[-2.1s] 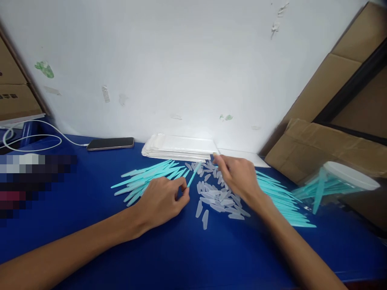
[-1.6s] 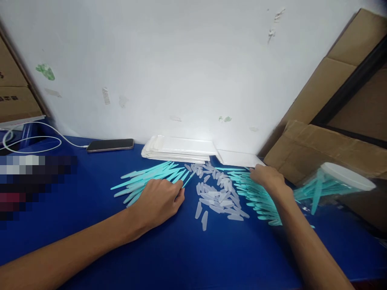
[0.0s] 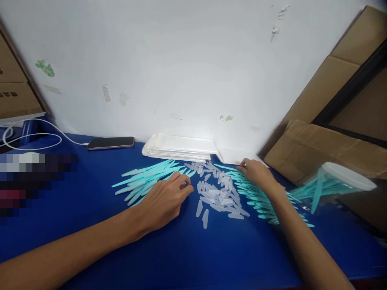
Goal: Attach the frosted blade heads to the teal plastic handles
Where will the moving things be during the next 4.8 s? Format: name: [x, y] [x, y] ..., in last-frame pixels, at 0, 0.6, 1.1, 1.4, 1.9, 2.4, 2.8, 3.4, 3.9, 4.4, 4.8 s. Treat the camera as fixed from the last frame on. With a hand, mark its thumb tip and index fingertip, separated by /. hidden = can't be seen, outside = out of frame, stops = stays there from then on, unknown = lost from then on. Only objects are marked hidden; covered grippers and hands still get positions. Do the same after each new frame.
teal plastic handle: hidden hidden hidden hidden hidden hidden hidden hidden [226, 165] [229, 164] [231, 155]
left hand: [176, 191]/[189, 192] [176, 191]/[189, 193] [177, 193]/[190, 194] [178, 193]/[190, 195] [178, 194]/[190, 197] [180, 194]/[191, 197] stops
right hand: [238, 167]/[242, 167] [237, 167]/[241, 165] [241, 173]/[242, 169] [241, 171]/[243, 171] [243, 164]/[243, 165] [240, 165]/[240, 165] [239, 163]/[240, 166] [237, 162]/[237, 164] [235, 170]/[236, 171] [239, 167]/[239, 168] [240, 159]/[236, 158]

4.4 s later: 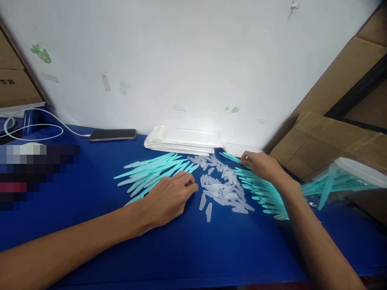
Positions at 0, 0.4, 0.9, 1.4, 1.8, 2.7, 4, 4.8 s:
teal plastic handle: [233, 158] [235, 149] [229, 151] [222, 162] [217, 166] [213, 169] [207, 176] [206, 177]
left hand: [186, 189]/[195, 192] [185, 189]/[195, 192] [185, 189]/[195, 192] [184, 189]/[196, 193] [182, 190]/[200, 188] [183, 191]/[205, 185] [186, 189]/[205, 184] [192, 193]/[200, 194]
right hand: [243, 161]/[244, 163] [245, 153]/[241, 152] [238, 149]/[237, 152] [228, 155]/[234, 165] [223, 159]/[229, 168] [218, 162]/[224, 170] [210, 170]/[214, 177] [209, 172]/[213, 176]

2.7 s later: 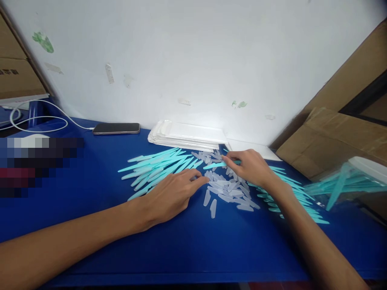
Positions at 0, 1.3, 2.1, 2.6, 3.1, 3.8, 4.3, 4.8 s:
teal plastic handle: [217, 165] [211, 172] [210, 173] [210, 175] [207, 172] stops
left hand: [187, 186]/[209, 181] [190, 184]/[210, 180] [197, 188]/[204, 190] [197, 188]/[206, 190] [197, 189]/[204, 190] stops
right hand: [223, 158]/[229, 167] [214, 166]/[218, 173] [214, 168]/[217, 173] [212, 169]/[213, 173] [209, 170]/[212, 173] stops

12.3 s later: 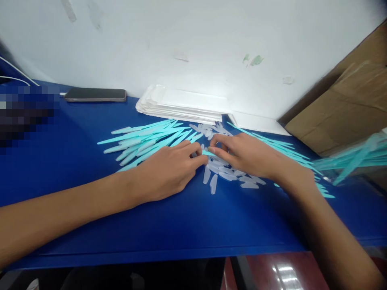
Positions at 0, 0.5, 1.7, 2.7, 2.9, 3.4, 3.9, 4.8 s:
teal plastic handle: [209, 153] [209, 153] [202, 146] [205, 138] [206, 135] [204, 132] stops
frosted blade head: hidden hidden hidden hidden [198, 133] [191, 128] stops
left hand: [195, 165]/[203, 165] [195, 165]/[203, 165] [186, 163]/[206, 164] [198, 146]/[209, 132] [196, 138]/[202, 136] [197, 133]/[196, 128] [192, 118]/[188, 124] [193, 120]/[193, 135]
right hand: [211, 151]/[213, 152] [212, 151]/[213, 151] [208, 145]/[212, 150] [214, 134]/[210, 139] [217, 132]/[212, 136] [219, 130]/[213, 134] [220, 128]/[215, 132] [220, 129]/[212, 131]

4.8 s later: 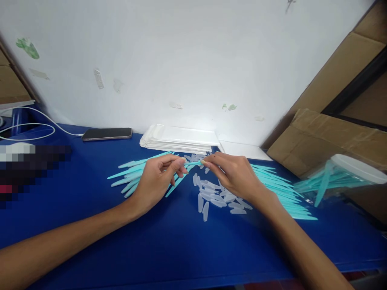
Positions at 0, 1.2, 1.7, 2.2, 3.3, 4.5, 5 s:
teal plastic handle: [195, 164] [209, 179] [198, 167] [189, 174] stops
frosted blade head: [186, 164] [197, 186] hidden hidden hidden [166, 201] [166, 201]
teal plastic handle: hidden hidden hidden [235, 160] hidden [204, 158] [203, 160]
left hand: [186, 159]/[187, 169] [195, 191]/[201, 185] [190, 190]/[201, 183] [184, 192]/[188, 193] [188, 198]/[202, 195] [184, 157]/[180, 158] [186, 159]/[181, 162]
right hand: [207, 164]/[202, 164] [211, 158]/[213, 165] [220, 148]/[220, 155] [251, 164]/[249, 163] unknown

